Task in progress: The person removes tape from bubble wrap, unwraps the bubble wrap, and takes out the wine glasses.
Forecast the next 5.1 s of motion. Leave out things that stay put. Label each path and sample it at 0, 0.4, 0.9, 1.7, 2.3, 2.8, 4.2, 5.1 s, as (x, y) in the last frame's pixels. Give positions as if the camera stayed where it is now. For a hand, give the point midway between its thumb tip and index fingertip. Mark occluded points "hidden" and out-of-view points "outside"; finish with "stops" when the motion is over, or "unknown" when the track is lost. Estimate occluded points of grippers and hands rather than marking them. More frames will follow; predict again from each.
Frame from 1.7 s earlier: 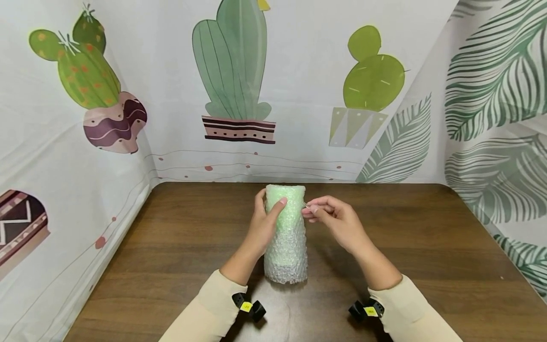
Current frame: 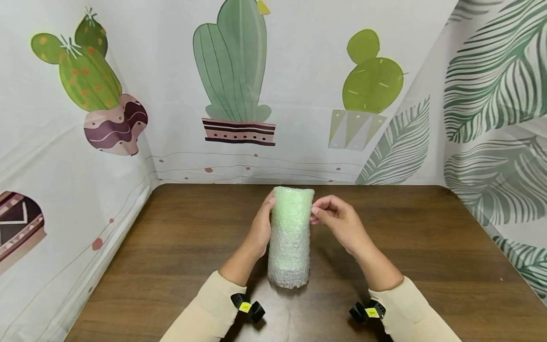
bubble-wrapped green wine glass: (291, 237) (292, 240) (293, 242) (294, 246) (290, 244) (288, 242) (285, 238) (280, 234)
left hand: (277, 194) (286, 200) (292, 202) (289, 203) (285, 199) (285, 202) (280, 199) (274, 195)

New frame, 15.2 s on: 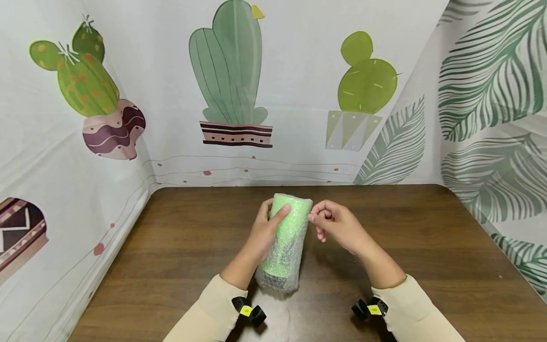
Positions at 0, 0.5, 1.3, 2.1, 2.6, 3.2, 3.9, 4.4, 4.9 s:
left hand: (286, 203) (286, 202) (275, 198) (288, 202) (296, 208) (289, 204) (285, 202) (288, 205) (291, 206)
right hand: (312, 218) (313, 217) (316, 211) stops

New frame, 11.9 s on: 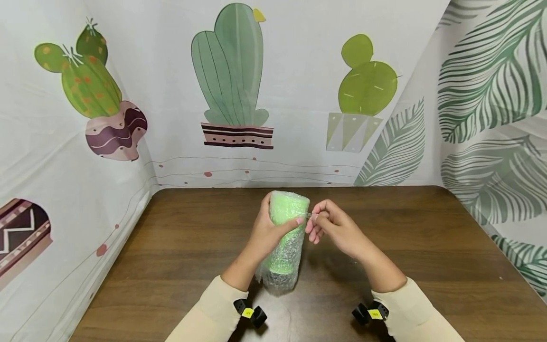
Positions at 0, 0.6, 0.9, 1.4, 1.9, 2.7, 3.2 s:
strip of clear tape: (310, 216) (311, 217) (310, 218) (310, 220) (308, 219) (315, 210) (320, 206)
left hand: (290, 205) (289, 204) (290, 205) (288, 205) (286, 205) (275, 197) (278, 197)
right hand: (315, 217) (315, 217) (315, 218) (315, 221) (313, 220) (323, 208) (328, 203)

